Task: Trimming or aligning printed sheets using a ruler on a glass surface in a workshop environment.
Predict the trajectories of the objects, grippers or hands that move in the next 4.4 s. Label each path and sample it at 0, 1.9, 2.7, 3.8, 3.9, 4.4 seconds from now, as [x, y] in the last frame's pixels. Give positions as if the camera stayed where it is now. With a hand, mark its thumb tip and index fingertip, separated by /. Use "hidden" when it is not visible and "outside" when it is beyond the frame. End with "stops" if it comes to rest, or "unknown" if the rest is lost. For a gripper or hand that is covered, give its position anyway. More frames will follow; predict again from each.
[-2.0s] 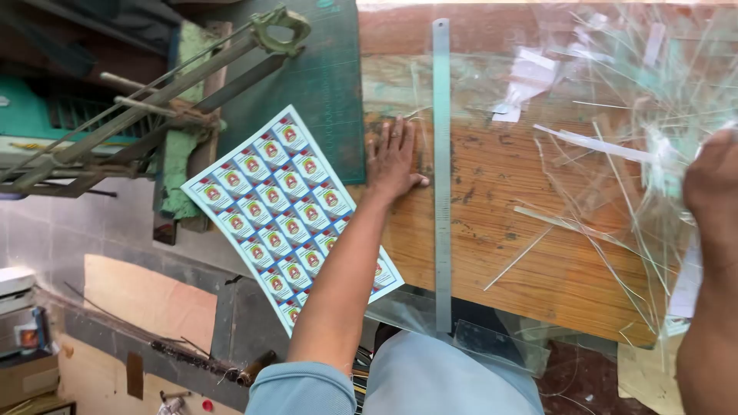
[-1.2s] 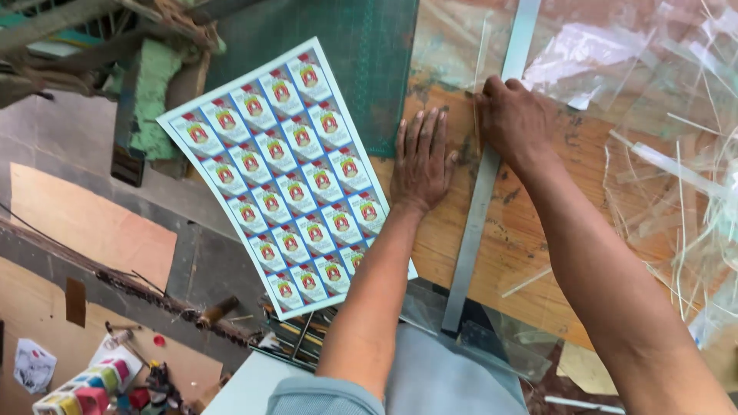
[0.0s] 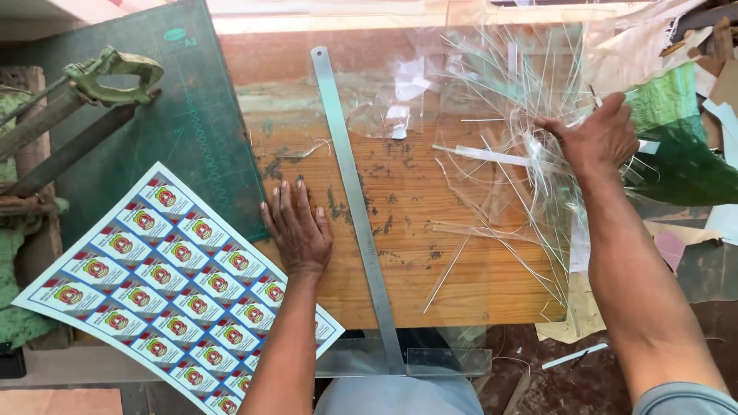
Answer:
long steel ruler: [357, 211] [357, 211] [380, 228] [323, 234] [325, 225] [322, 216]
laminated sheet of printed cards: [179, 297] [247, 310] [283, 284] [274, 294] stops
white utility knife: [596, 100] [562, 185] [426, 319] [365, 357] stops
left hand: [321, 207]/[300, 181] outside/[230, 413] [228, 375]/[219, 362] [326, 242]/[288, 168] [326, 243]/[289, 167] [327, 244]/[292, 164]
right hand: [536, 124]/[609, 104] [513, 207]/[525, 187] [408, 321]/[425, 312] [358, 349]/[364, 327] [357, 348]/[363, 327] [355, 345]/[362, 322]

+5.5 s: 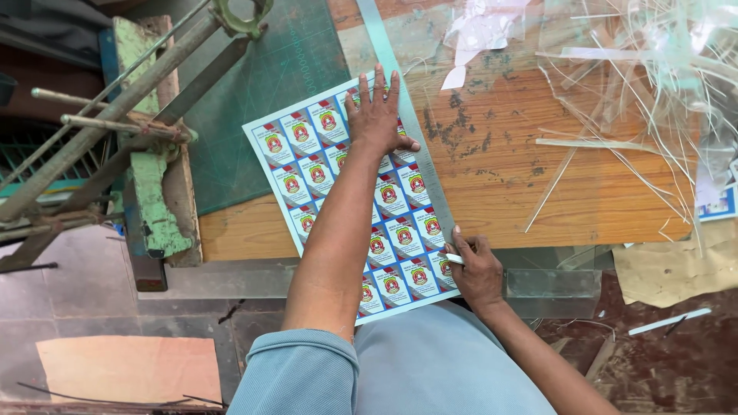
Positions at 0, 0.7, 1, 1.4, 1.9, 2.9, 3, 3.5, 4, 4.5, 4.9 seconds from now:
long steel ruler: [414, 129] [413, 129] [413, 128] [411, 134] [411, 137] [412, 149] [410, 140] [422, 149] [404, 136] [404, 122] [404, 122]
laminated sheet of printed cards: [357, 198] [356, 198] [353, 193] [351, 193] [351, 193] [351, 193] [351, 193] [351, 193] [347, 209] [246, 239] [276, 163]
white utility knife: [454, 258] [453, 254] [451, 250] [452, 148] [394, 71] hidden hidden hidden [498, 199] stops
left hand: [420, 155]/[396, 71] [419, 154]/[390, 71] [417, 153]/[390, 70] [413, 150]/[381, 68] [412, 151]/[382, 70] [397, 139]/[381, 69] [408, 148]/[382, 70] [415, 151]/[388, 72] [324, 261]/[268, 258] [219, 301]/[208, 299] [204, 278]/[200, 270]
right hand: [446, 251]/[452, 226] [446, 247]/[452, 222] [446, 248]/[450, 220] [446, 162]/[452, 132] [400, 89]/[398, 61] [407, 115]/[404, 86] [413, 133]/[411, 103] [453, 220]/[449, 187] [439, 255]/[447, 218] [425, 261]/[449, 217] [464, 265]/[488, 212]

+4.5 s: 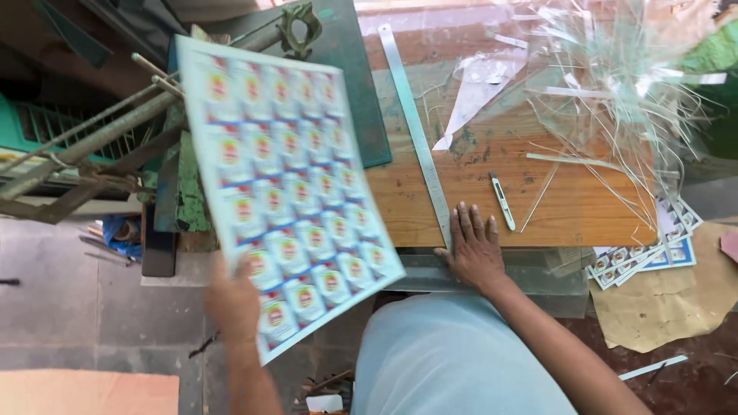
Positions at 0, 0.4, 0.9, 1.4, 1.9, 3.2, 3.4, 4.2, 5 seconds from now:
long steel ruler: [417, 144] [417, 144] [417, 144] [417, 144] [417, 144] [447, 123] [434, 123] [346, 131] [355, 117]
laminated sheet of printed cards: [286, 196] [338, 104] [709, 214] outside [737, 254] hidden hidden hidden hidden
white utility knife: [503, 202] [503, 202] [503, 202] [509, 159] [530, 163] [396, 198] [405, 189] [423, 207] [423, 207]
left hand: [250, 257]/[238, 256] [260, 203]/[256, 198] [517, 199]/[506, 157] [528, 223]/[513, 165] [557, 239]/[539, 170] [413, 210]/[392, 187] [450, 202]/[427, 178] [359, 179]/[338, 164] [394, 158]/[368, 139]
right hand: [435, 250]/[456, 209] [475, 232]/[493, 191] [729, 329]/outside outside outside [475, 239]/[489, 213] [464, 238]/[476, 216] [473, 150]/[490, 117] [492, 68]/[497, 71]

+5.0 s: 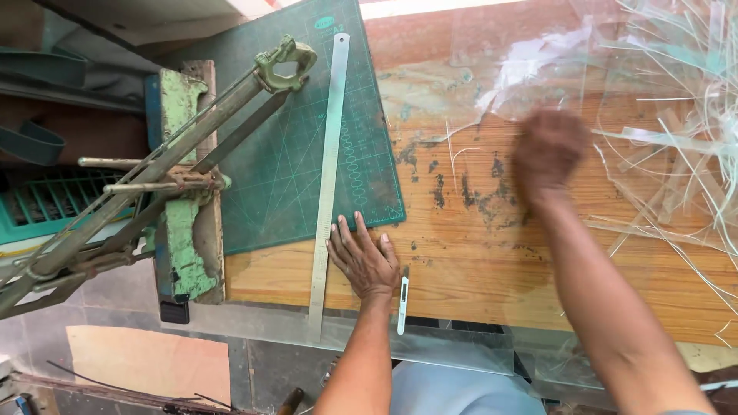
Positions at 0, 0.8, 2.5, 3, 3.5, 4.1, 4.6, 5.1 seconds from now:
long steel ruler: [327, 188] [327, 188] [327, 188] [327, 188] [327, 188] [327, 188] [327, 188] [317, 280]
laminated sheet of printed cards: hidden hidden outside outside outside [321, 317] [432, 193] [447, 195]
left hand: [383, 234]/[355, 212] [387, 230]/[359, 206] [349, 298]/[326, 282] outside outside [410, 400]/[396, 364] [337, 290]/[299, 289] [305, 316]/[301, 312]
right hand: [525, 123]/[530, 128] [460, 152]/[473, 148] unknown

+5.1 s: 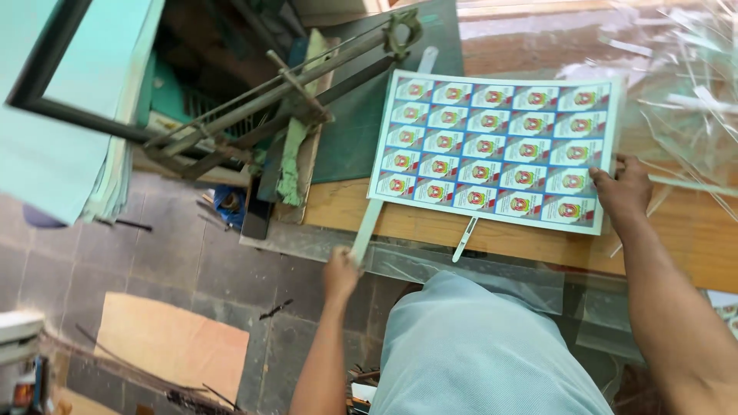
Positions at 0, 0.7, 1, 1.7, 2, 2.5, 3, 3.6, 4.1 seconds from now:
long steel ruler: [369, 225] [358, 154] [538, 108] [599, 183] [588, 176] [578, 160] [577, 142] [571, 141] [571, 140]
laminated sheet of printed cards: [494, 148] [490, 139] [490, 139] [497, 136] [446, 156] [433, 161] stops
white utility knife: [465, 239] [460, 244] [503, 209] [591, 250] [561, 244] [536, 241] [527, 251] [514, 261] [510, 264]
left hand: [352, 255]/[347, 254] [310, 296]/[319, 295] [434, 224]/[439, 235] [405, 172]/[375, 153] [367, 201]/[339, 184] [512, 181]/[510, 138] [522, 191]/[521, 123] stops
right hand: [593, 170]/[614, 158] [464, 251]/[475, 245] [485, 212]/[501, 190] [583, 247]/[590, 232] [560, 243]/[572, 224] [544, 241]/[555, 217] [532, 252]/[550, 231] [520, 261]/[538, 238] [517, 264]/[535, 241]

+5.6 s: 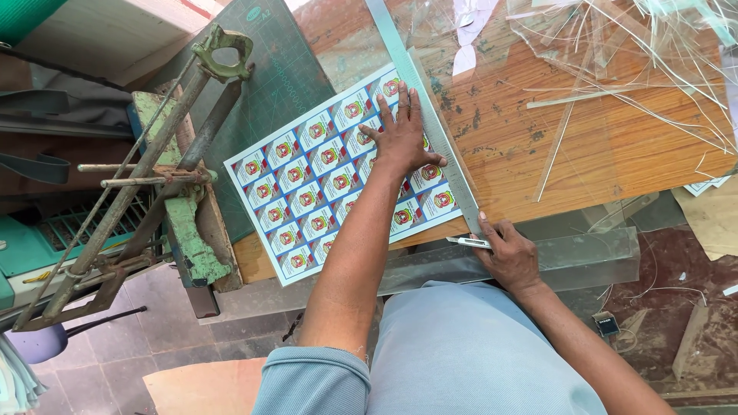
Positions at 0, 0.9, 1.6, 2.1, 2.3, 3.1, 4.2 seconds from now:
long steel ruler: [435, 131] [436, 126] [434, 135] [436, 138] [436, 141] [437, 129] [425, 146]
white utility knife: [473, 242] [469, 125] [410, 57] hidden hidden hidden [520, 216]
left hand: [447, 171]/[413, 92] [449, 169]/[412, 85] [443, 170]/[409, 87] [443, 169]/[409, 85] [443, 169]/[409, 86] [443, 164]/[410, 83] [436, 190]/[401, 109]
right hand: [471, 241]/[480, 214] [471, 134]/[474, 134] [413, 86]/[411, 57] [414, 80]/[412, 54] [412, 83]/[412, 56] [444, 153]/[443, 124] [516, 225]/[522, 199]

